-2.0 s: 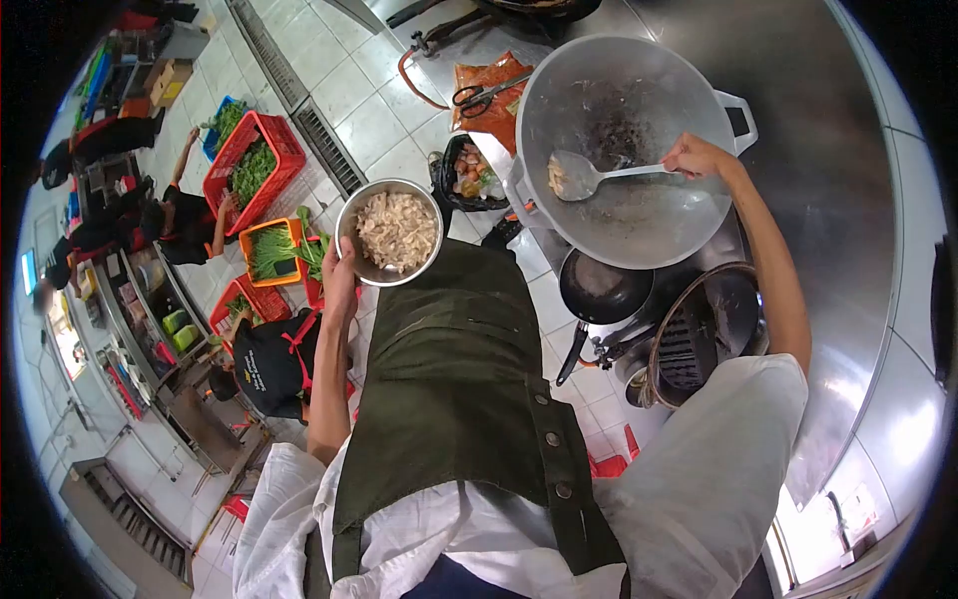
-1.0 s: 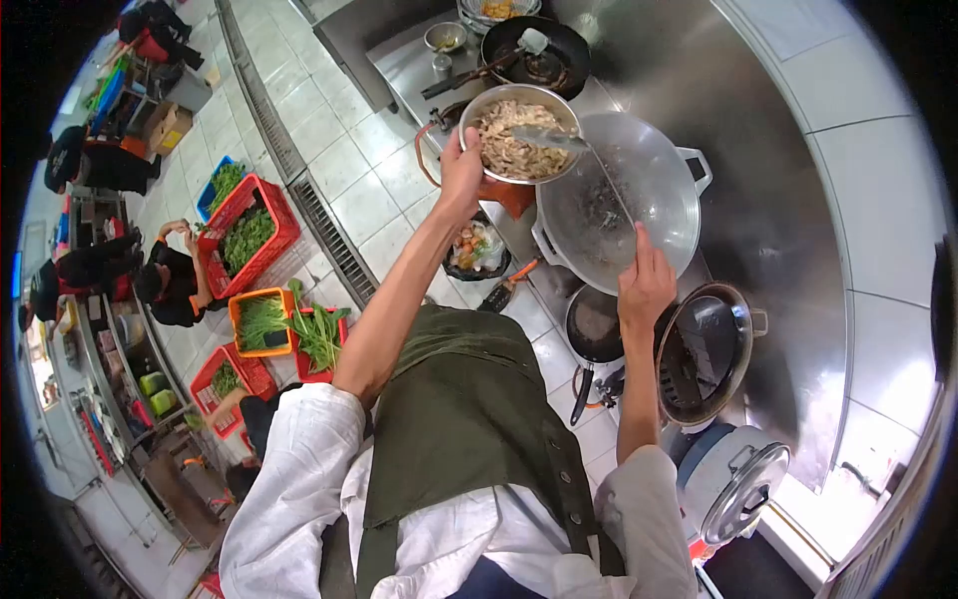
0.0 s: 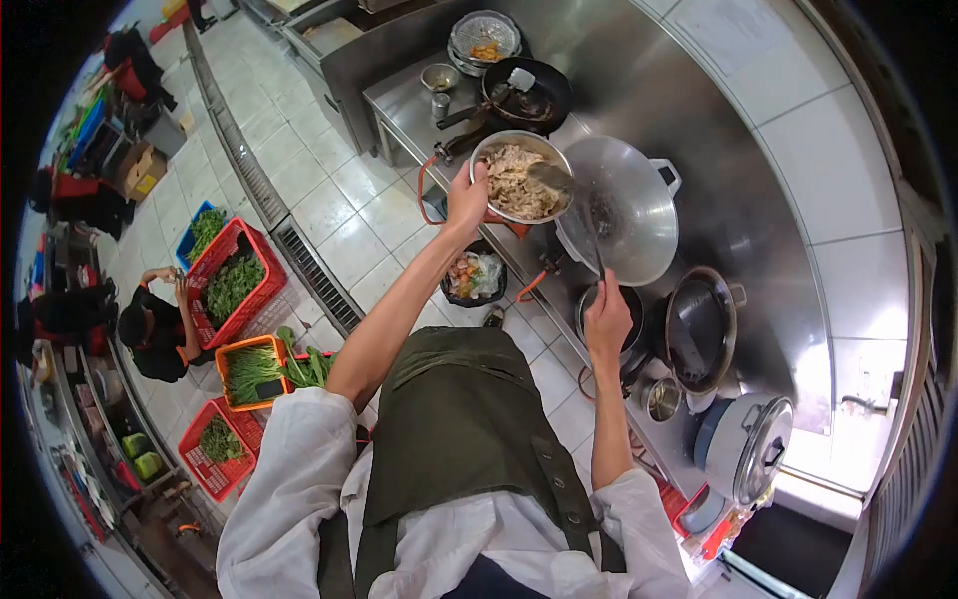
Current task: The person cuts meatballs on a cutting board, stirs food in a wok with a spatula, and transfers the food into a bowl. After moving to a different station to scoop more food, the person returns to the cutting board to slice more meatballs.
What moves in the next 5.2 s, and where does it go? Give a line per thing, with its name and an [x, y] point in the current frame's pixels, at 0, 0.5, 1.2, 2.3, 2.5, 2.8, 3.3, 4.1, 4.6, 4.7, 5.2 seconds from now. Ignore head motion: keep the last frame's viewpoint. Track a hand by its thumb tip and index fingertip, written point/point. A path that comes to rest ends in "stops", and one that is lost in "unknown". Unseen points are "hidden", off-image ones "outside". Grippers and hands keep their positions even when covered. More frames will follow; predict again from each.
small steel bowl of pale shredded meat: [521, 177] [580, 187] [417, 199] [214, 183] [176, 180] [163, 163] [136, 133] [84, 180] [73, 146] [73, 148] [64, 197]
long metal spatula: [578, 204] [634, 235] [613, 248] hidden hidden hidden hidden hidden hidden hidden hidden
left hand: [481, 163]/[491, 163] [541, 168]/[545, 167] [382, 213]/[385, 210] [200, 207]/[207, 204] [165, 204]/[170, 205] [157, 187]/[163, 188] [125, 149]/[130, 150] [83, 193]/[85, 196] [68, 156]/[69, 158] [69, 158]/[70, 160] [63, 208]/[66, 209]
right hand: [605, 286]/[610, 270] [633, 301]/[637, 289] [628, 299]/[637, 287] [292, 161]/[295, 162] [273, 128]/[282, 143] [198, 124]/[200, 143] [147, 115]/[144, 133] [88, 164]/[92, 166] [77, 131]/[80, 133] [76, 133]/[79, 135] [68, 183]/[70, 185]

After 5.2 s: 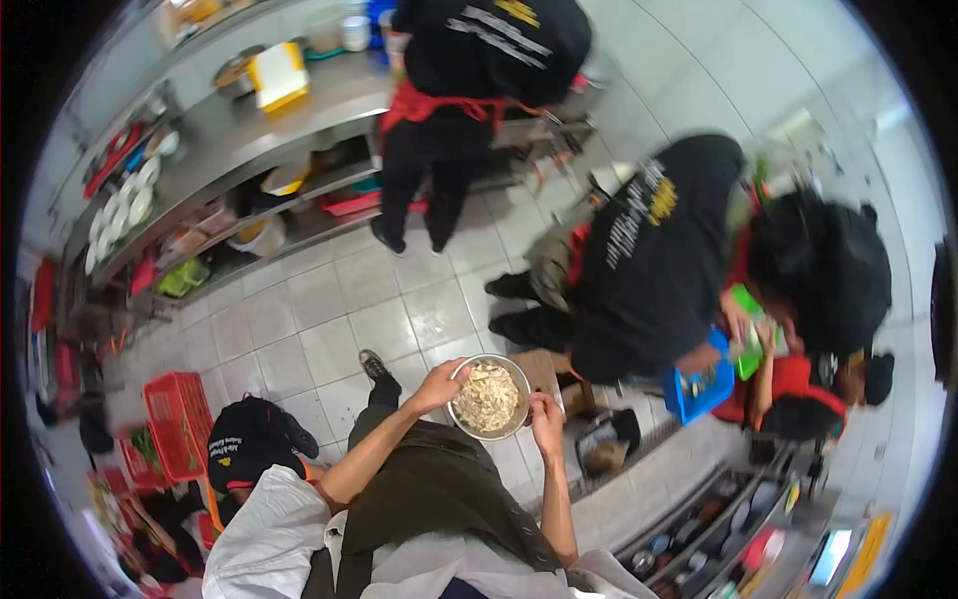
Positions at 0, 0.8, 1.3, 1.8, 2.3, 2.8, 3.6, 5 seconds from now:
small steel bowl of pale shredded meat: [488, 397] [217, 232] [184, 163] [201, 122] [206, 106] stops
large steel bowl for brown minced meat: [239, 72] [239, 72] [234, 70] [237, 72] [233, 71] [233, 71] [234, 70] [207, 107]
metal serving spoon: hidden [241, 76] [241, 76] [241, 76] [239, 71] [194, 102] [196, 104] hidden
small metal ladle spoon: hidden hidden [239, 70] [239, 70] [239, 70] [239, 70] [234, 61] [217, 99]
left hand: [469, 367]/[470, 360] [193, 234]/[201, 236] [165, 170]/[166, 174] [185, 130]/[187, 133] [193, 116]/[193, 124] [190, 121]/[201, 124] [225, 82]/[222, 98] [202, 123]/[189, 138]
right hand: [534, 397]/[527, 397] [333, 216]/[332, 227] [243, 71]/[244, 66] [253, 67]/[254, 65] [248, 72]/[243, 72] [196, 102]/[195, 99] [239, 59]/[241, 57] [223, 94]/[224, 94]

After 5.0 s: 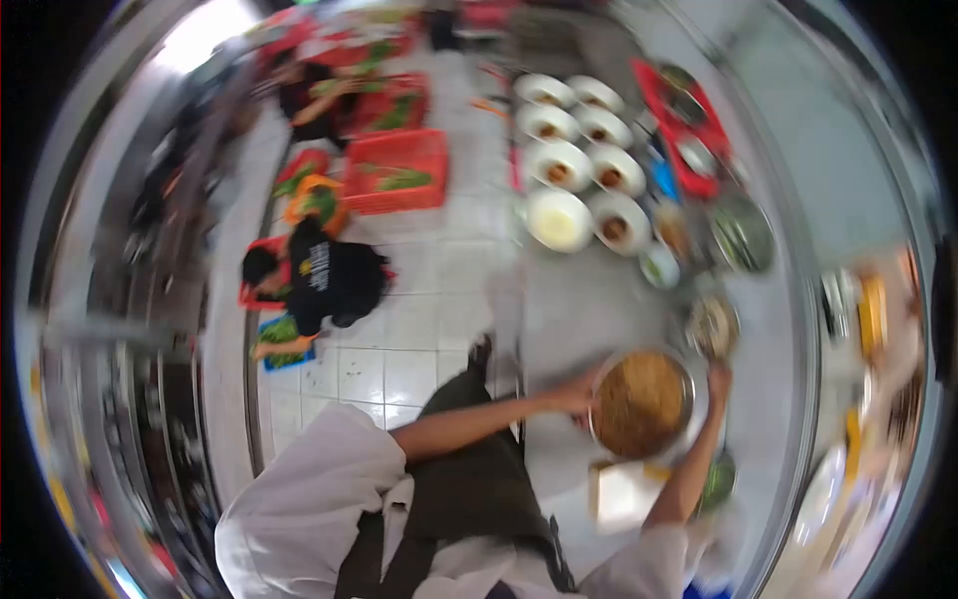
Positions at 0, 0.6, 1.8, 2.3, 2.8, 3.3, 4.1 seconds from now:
large steel bowl for brown minced meat: [641, 404] [627, 405] [260, 410] [214, 406] [202, 379] [198, 360] [181, 303]
left hand: [604, 403]/[609, 356] [580, 399]/[587, 363] [266, 453]/[263, 443] [215, 436]/[214, 427] [195, 409]/[202, 400] [189, 390]/[193, 380] [116, 339]/[136, 323]
right hand: [715, 361]/[719, 356] [675, 427]/[666, 429] unknown

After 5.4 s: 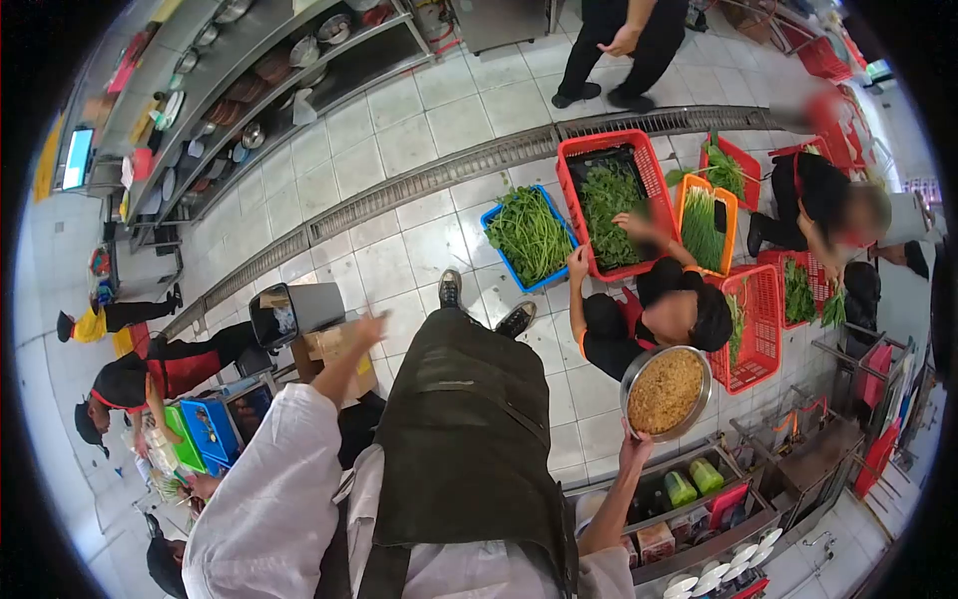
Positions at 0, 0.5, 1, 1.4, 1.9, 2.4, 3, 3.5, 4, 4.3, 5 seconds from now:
large steel bowl for brown minced meat: [666, 392] [643, 397] [557, 281] [485, 91] outside outside outside outside hidden hidden outside
left hand: [391, 326]/[384, 305] [349, 377]/[341, 362] [331, 131]/[322, 126] [450, 51]/[466, 68] outside outside outside outside outside unknown
right hand: [639, 434]/[647, 414] [607, 434]/[621, 422] [503, 319]/[515, 320] [476, 136]/[495, 133] [557, 21]/[577, 30] outside/[673, 1] outside unknown

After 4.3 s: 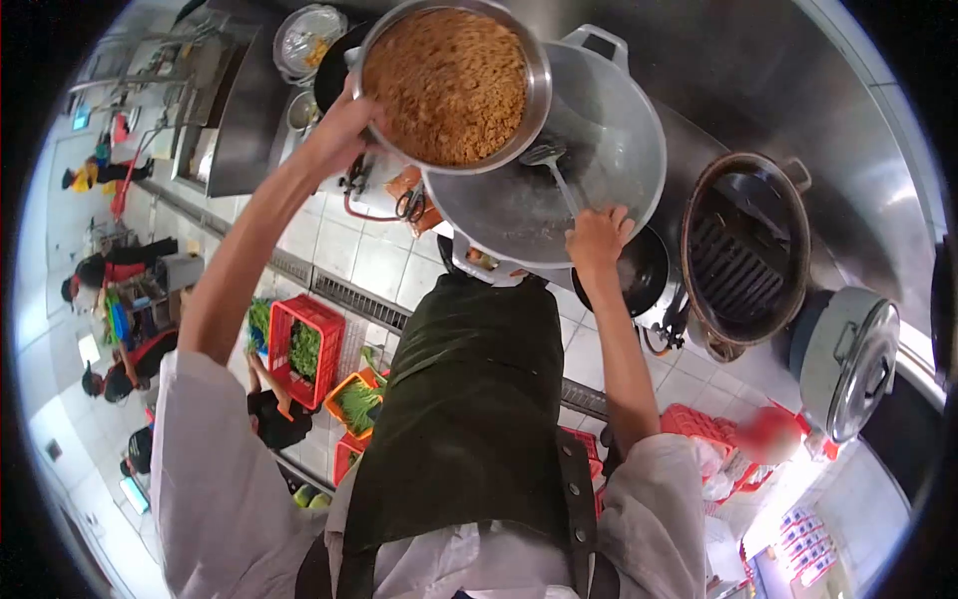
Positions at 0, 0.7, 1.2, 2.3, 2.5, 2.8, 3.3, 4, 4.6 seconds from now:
long metal spatula: [557, 177] [623, 127] [569, 148] [583, 80] [577, 93] [570, 169] [575, 108] [622, 144] [606, 131]
large steel bowl for brown minced meat: [452, 84] [551, 103] [557, 110] [584, 101] [581, 103] [576, 110] [579, 101] [578, 115] [584, 88]
left hand: [377, 122]/[379, 86] [524, 49]/[587, 32] [542, 60]/[606, 53] [566, 39]/[644, 48] [566, 41]/[641, 49] [562, 50]/[637, 65] [562, 31]/[645, 54] [563, 44]/[640, 62] [544, 33]/[634, 35]
right hand: [570, 227]/[585, 223] [625, 218]/[645, 196] [573, 233]/[585, 212] [585, 160]/[604, 127] [585, 187]/[602, 156] [598, 255]/[608, 232] [588, 202]/[603, 179] [621, 215]/[636, 186] [613, 216]/[625, 193]

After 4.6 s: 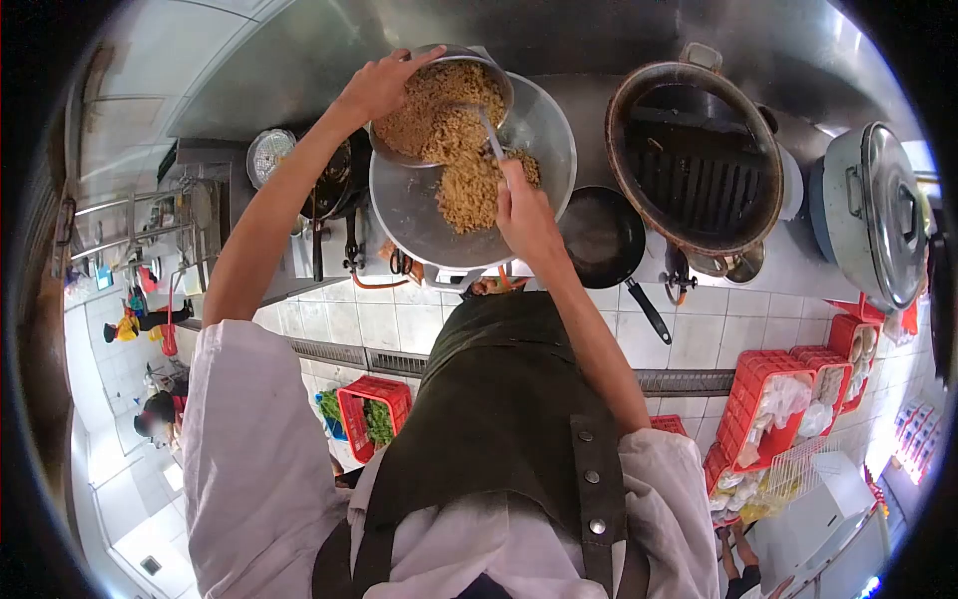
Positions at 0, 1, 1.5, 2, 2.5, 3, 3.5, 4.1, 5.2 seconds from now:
long metal spatula: [488, 127] [482, 131] [470, 158] [429, 127] [469, 148] [477, 153] [455, 134] [464, 117] [422, 149]
large steel bowl for brown minced meat: [440, 108] [456, 123] [444, 117] [445, 102] [450, 106] [452, 116] [453, 98] [431, 91] [396, 108]
left hand: [391, 87]/[445, 46] [396, 113]/[453, 84] [390, 102]/[449, 78] [377, 85]/[433, 56] [395, 96]/[455, 71] [406, 81]/[463, 56] [392, 77]/[456, 52] [376, 91]/[431, 58] [347, 81]/[388, 41]
right hand: [503, 189]/[504, 166] [491, 178]/[492, 155] [499, 219]/[496, 187] [442, 181]/[444, 156] [493, 204]/[494, 178] [500, 210]/[498, 186] [477, 193]/[472, 165] [492, 183]/[483, 145] [452, 197]/[444, 168]

